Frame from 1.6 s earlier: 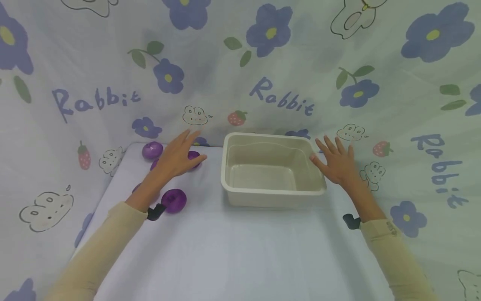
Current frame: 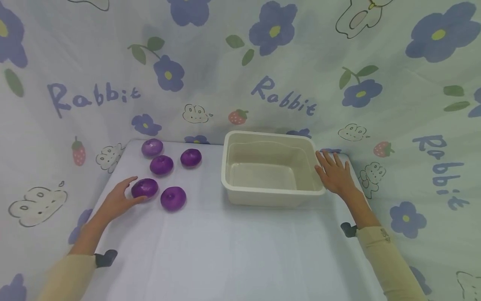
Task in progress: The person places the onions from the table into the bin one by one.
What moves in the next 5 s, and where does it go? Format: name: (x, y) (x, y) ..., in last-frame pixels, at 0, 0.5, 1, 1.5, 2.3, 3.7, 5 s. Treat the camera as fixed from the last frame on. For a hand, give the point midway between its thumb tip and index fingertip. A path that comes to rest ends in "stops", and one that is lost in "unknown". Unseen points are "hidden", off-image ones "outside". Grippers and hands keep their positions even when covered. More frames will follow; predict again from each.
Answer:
purple onion: (145, 189) (145, 189) (146, 188) (152, 173) (194, 147) (272, 133) (290, 153)
left hand: (131, 188) (135, 189) (134, 187) (140, 171) (182, 146) (263, 132) (283, 154)

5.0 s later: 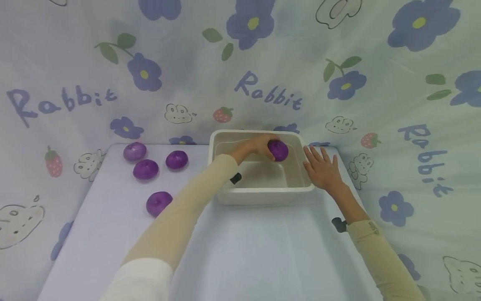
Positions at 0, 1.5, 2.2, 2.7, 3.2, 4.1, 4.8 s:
purple onion: (277, 150) (276, 164) (276, 166) stops
left hand: (270, 152) (267, 163) (268, 165) (270, 168) (270, 166) (271, 146) (234, 140)

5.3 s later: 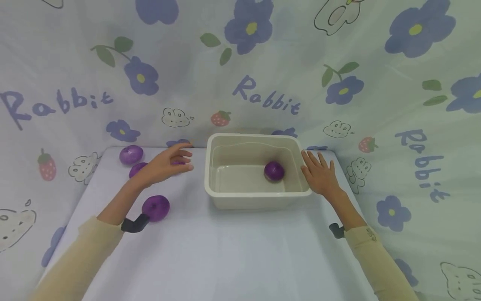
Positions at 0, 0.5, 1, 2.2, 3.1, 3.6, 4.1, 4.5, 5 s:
purple onion: (156, 208) (156, 208) (156, 208) (157, 207) (162, 181) (173, 159) (208, 144) (236, 136) (263, 134)
left hand: (183, 156) (143, 183) (135, 205) (145, 208) (150, 181) (161, 157) (197, 141) (227, 132) (256, 132)

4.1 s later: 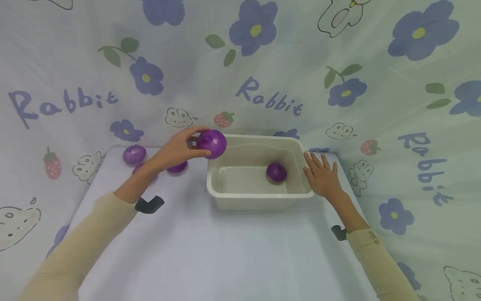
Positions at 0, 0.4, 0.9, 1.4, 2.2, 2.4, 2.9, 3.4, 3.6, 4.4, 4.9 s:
purple onion: (212, 144) (240, 136) (266, 135) (282, 145) (283, 171) (284, 174) (283, 180) (283, 183) (283, 184) (282, 187) (280, 188)
left hand: (201, 141) (230, 133) (259, 132) (276, 142) (276, 169) (277, 172) (276, 177) (276, 181) stops

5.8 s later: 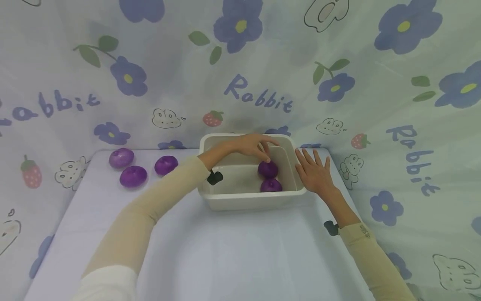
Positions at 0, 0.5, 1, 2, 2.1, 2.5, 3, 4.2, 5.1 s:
purple onion: (133, 176) (133, 176) (133, 176) (133, 176) (133, 176) (133, 176) (133, 178) (131, 173) (152, 151)
left hand: (266, 153) (228, 146) (179, 151) (122, 169) (120, 170) (119, 173) (121, 176) (119, 171) (142, 151)

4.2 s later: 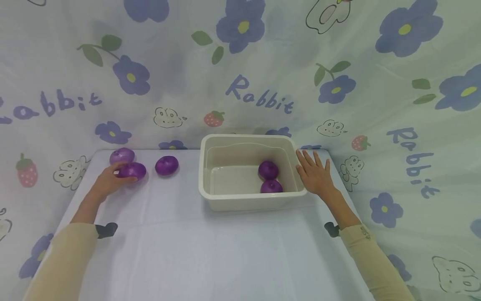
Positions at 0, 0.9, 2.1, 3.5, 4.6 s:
purple onion: (132, 172) (153, 151) (215, 124) (262, 144) (258, 172)
left hand: (120, 170) (143, 150) (207, 124) (254, 144) (250, 172)

